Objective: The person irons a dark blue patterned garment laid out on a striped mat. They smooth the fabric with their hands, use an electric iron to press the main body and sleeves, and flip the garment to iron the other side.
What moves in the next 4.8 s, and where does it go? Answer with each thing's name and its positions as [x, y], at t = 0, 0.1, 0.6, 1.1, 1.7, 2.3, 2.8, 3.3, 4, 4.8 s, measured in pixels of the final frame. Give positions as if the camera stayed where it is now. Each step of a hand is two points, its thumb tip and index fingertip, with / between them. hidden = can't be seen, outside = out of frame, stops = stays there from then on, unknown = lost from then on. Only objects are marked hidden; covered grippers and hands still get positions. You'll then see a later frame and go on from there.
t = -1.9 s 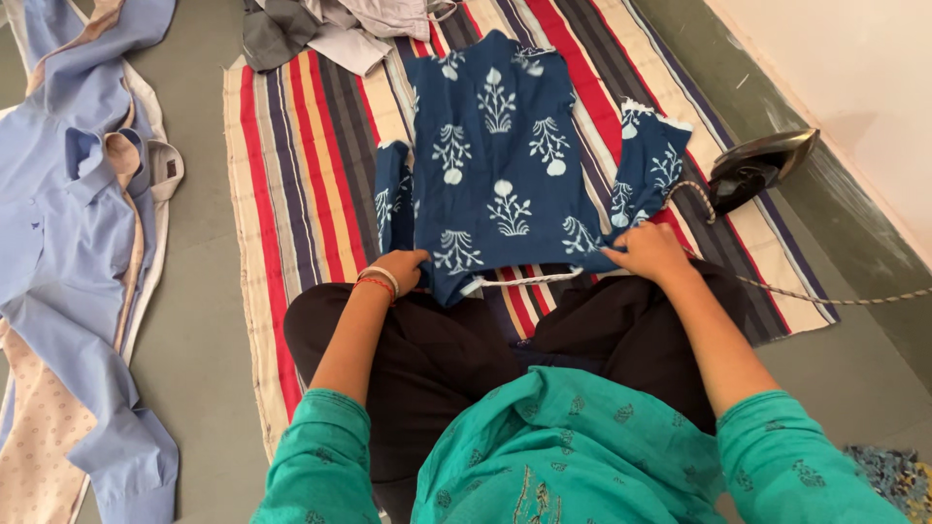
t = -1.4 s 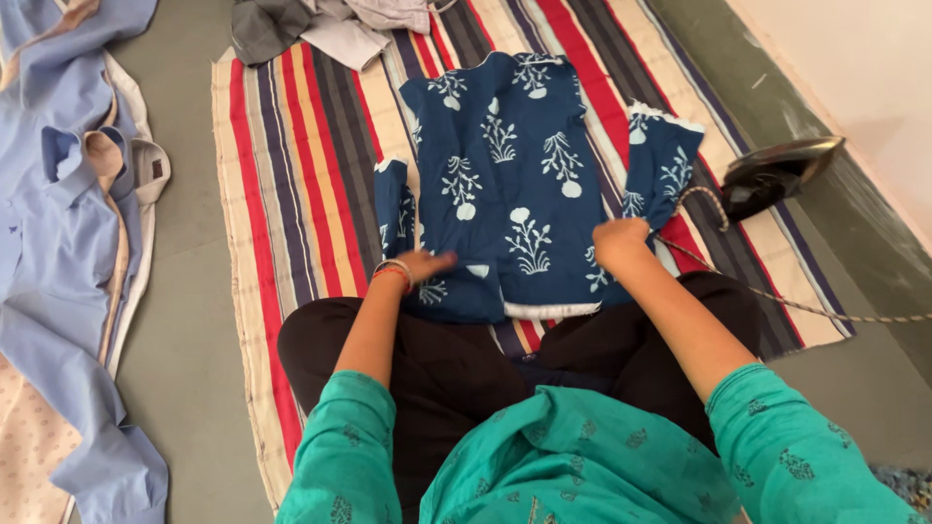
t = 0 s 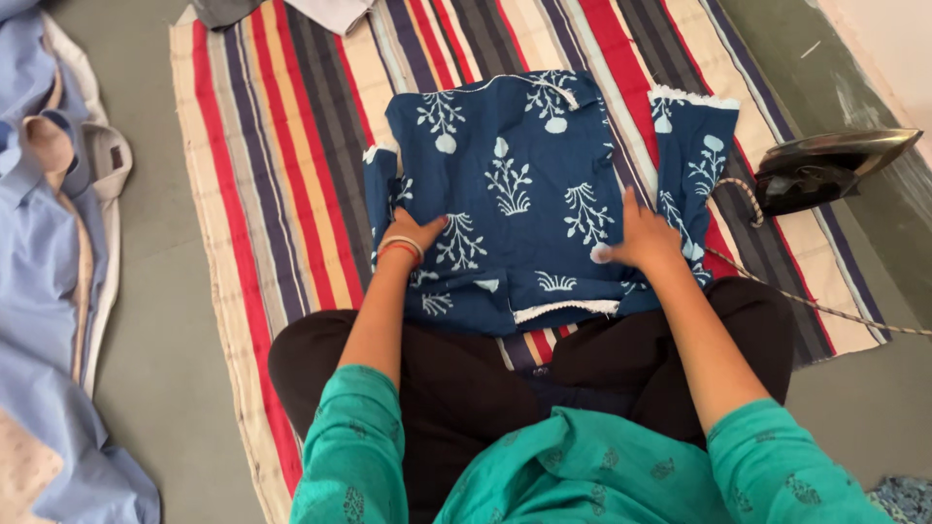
dark blue floral garment: [517, 208] [516, 212] [495, 228] [497, 230] [502, 238] [506, 229] [509, 230] [499, 222] [490, 222] [485, 229]
left hand: [446, 220]/[392, 208] [438, 199]/[398, 197] [398, 150]/[387, 142] [384, 142]/[370, 127] [430, 164]/[421, 147] [390, 127]/[382, 130] [383, 139]/[382, 127] [360, 127]/[335, 111] [386, 204]/[374, 216] [380, 200]/[365, 199]
right hand: [603, 262]/[637, 192] [589, 217]/[626, 165] [534, 148]/[537, 145] [556, 124]/[557, 96] [548, 137]/[558, 127] [578, 104]/[585, 99] [580, 82]/[576, 76] [582, 91]/[581, 60] [582, 164]/[594, 165] [514, 165]/[515, 142]

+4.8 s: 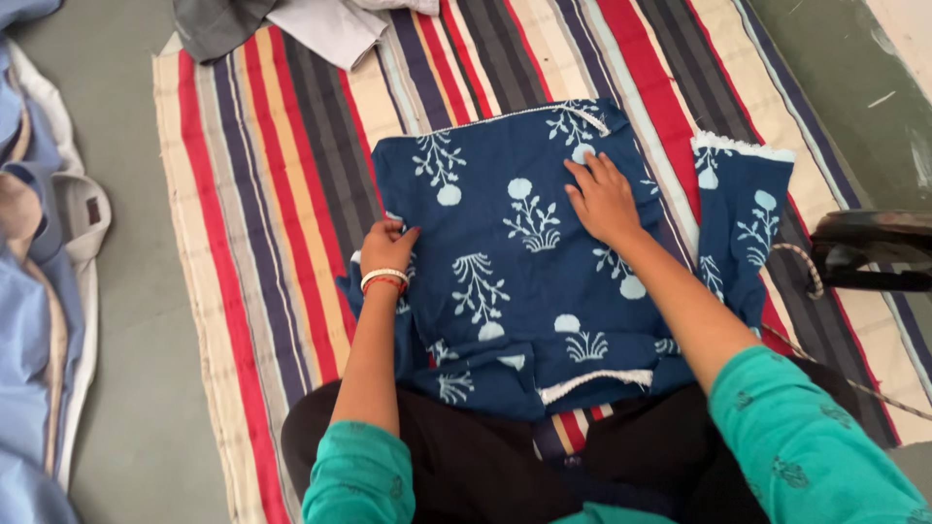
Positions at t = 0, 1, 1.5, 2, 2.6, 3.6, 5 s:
dark blue floral garment: [536, 262] [549, 272] [555, 264] [561, 249] [553, 252] [553, 237] [556, 279]
black electric iron: [877, 250] [877, 250] [877, 250] [877, 250] [877, 250] [877, 250] [525, 261]
left hand: [417, 230]/[398, 228] [414, 225]/[381, 203] [405, 173]/[398, 139] [419, 172]/[375, 158] [451, 265]/[403, 246] [588, 367]/[558, 317] [398, 213]/[424, 238]
right hand: [569, 189]/[570, 162] [443, 188]/[463, 145] [429, 207]/[443, 159] [475, 158]/[476, 141] [674, 272]/[712, 241] [873, 229]/[907, 245] [524, 244]/[518, 221]

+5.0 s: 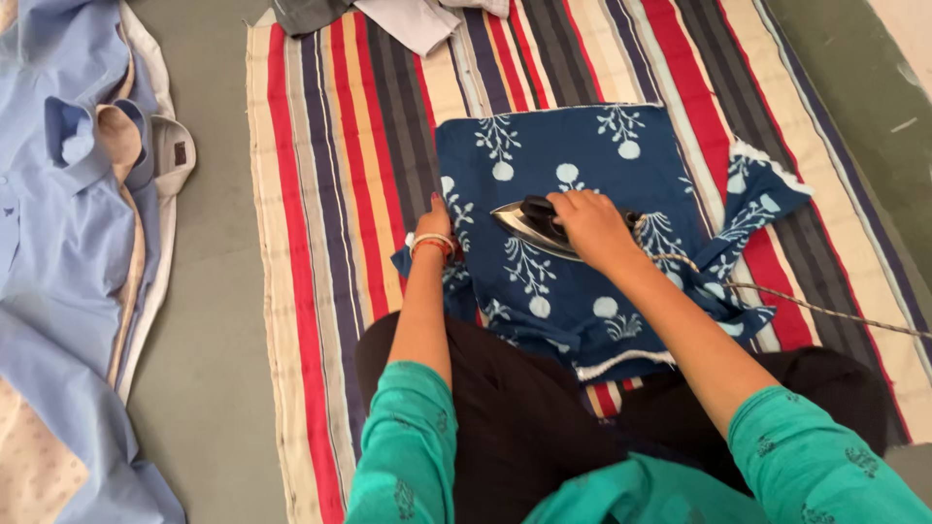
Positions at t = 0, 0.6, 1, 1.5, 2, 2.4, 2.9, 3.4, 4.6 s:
dark blue floral garment: [571, 274] [554, 252] [552, 253] [549, 252] [556, 210] [556, 247] [560, 239] [570, 239] [573, 237]
black electric iron: [556, 229] [531, 185] [512, 181] [491, 170] [488, 196] [521, 192] [559, 167] [601, 189] [508, 258]
left hand: [434, 194]/[453, 223] [454, 216]/[435, 210] [456, 219]/[443, 216] [458, 217]/[446, 232] [418, 167]/[412, 192] [445, 153]/[426, 146] [443, 161]/[452, 139] [450, 163]/[452, 131] [427, 219]/[415, 198]
right hand: [554, 219]/[551, 198] [502, 153]/[527, 159] [477, 154]/[505, 155] [461, 147]/[488, 146] [455, 181]/[482, 177] [491, 175]/[518, 173] [540, 131]/[564, 143] [589, 152]/[611, 166] [474, 238]/[505, 240]

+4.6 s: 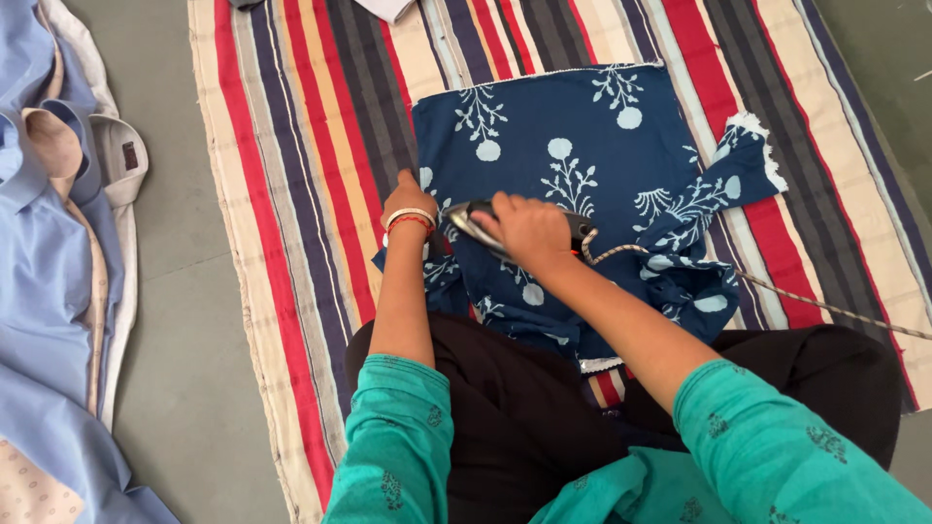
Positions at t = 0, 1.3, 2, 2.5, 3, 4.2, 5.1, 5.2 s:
dark blue floral garment: [582, 204] [559, 219] [573, 209] [580, 204] [585, 205] [590, 220] [594, 191] [592, 191]
black electric iron: [513, 233] [496, 123] [610, 123] [633, 144] [672, 121] [692, 152] [533, 188] [532, 201]
left hand: [421, 196]/[405, 173] [410, 128]/[405, 125] [513, 148]/[483, 115] [551, 159]/[523, 119] [560, 170]/[534, 125] [554, 180]/[529, 130] [447, 172]/[427, 143] [449, 173]/[431, 148]
right hand: [475, 217]/[509, 215] [466, 104]/[496, 104] [599, 74]/[626, 94] [616, 98]/[634, 135] [678, 54]/[688, 93] [708, 87]/[707, 130] [507, 142]/[531, 161] [495, 163]/[525, 179]

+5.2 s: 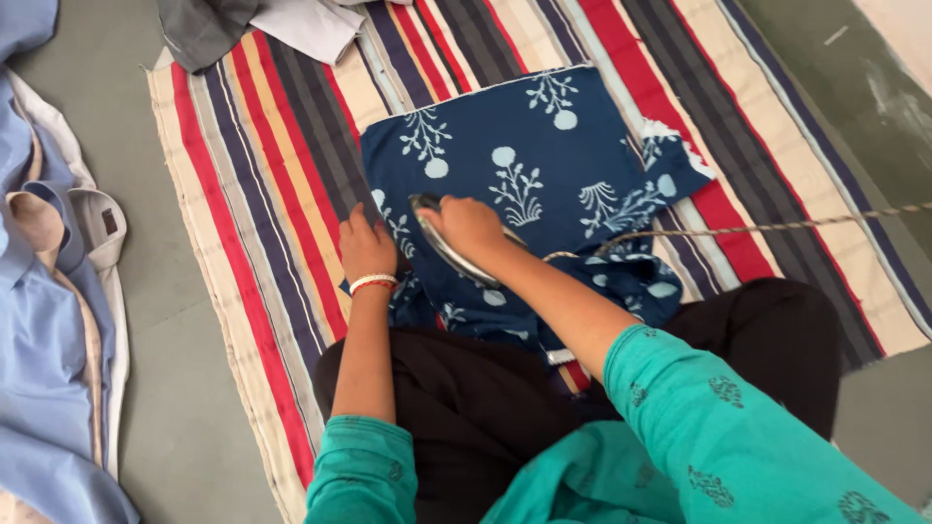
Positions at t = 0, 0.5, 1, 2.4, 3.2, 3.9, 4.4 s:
dark blue floral garment: [521, 218] [509, 221] [483, 232] [473, 241] [479, 247] [526, 265] [537, 235]
black electric iron: [460, 240] [560, 213] [556, 167] [495, 184] [514, 188] [536, 237] [467, 268]
left hand: [379, 225]/[358, 204] [567, 313]/[559, 314] [661, 295]/[615, 263] [733, 296]/[751, 287] [636, 344]/[642, 328] [410, 264]/[398, 269] [400, 284]/[392, 290]
right hand: [418, 211]/[452, 219] [533, 166]/[555, 182] [527, 128]/[551, 145] [450, 159]/[480, 168] [473, 177]/[498, 167] [503, 215]/[523, 203] [428, 256]/[450, 246]

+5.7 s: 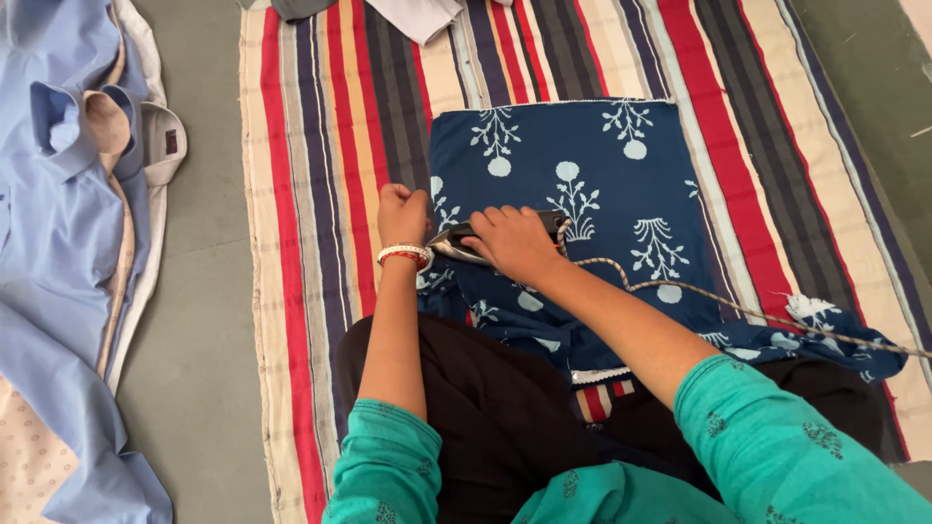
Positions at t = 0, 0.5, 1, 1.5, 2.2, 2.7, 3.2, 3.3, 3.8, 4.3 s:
dark blue floral garment: [582, 240] [536, 254] [540, 261] [553, 249] [556, 251] [551, 260] [538, 264] [534, 259] [563, 244] [563, 254]
black electric iron: [498, 240] [486, 177] [477, 151] [501, 147] [516, 156] [495, 153] [488, 151] [489, 148] [555, 153] [628, 165]
left hand: [420, 194]/[409, 194] [430, 180]/[422, 177] [421, 162]/[410, 155] [424, 145]/[426, 145] [435, 140]/[425, 119] [427, 149]/[411, 121] [428, 139]/[412, 119] [424, 130]/[408, 109] [494, 147]/[459, 120] [509, 172]/[496, 142]
right hand: [465, 240]/[483, 226] [456, 158]/[476, 149] [451, 132]/[470, 124] [470, 128]/[493, 125] [485, 135]/[508, 131] [466, 135]/[492, 133] [456, 128]/[485, 127] [456, 127]/[484, 124] [525, 130]/[556, 128] [617, 118]/[645, 143]

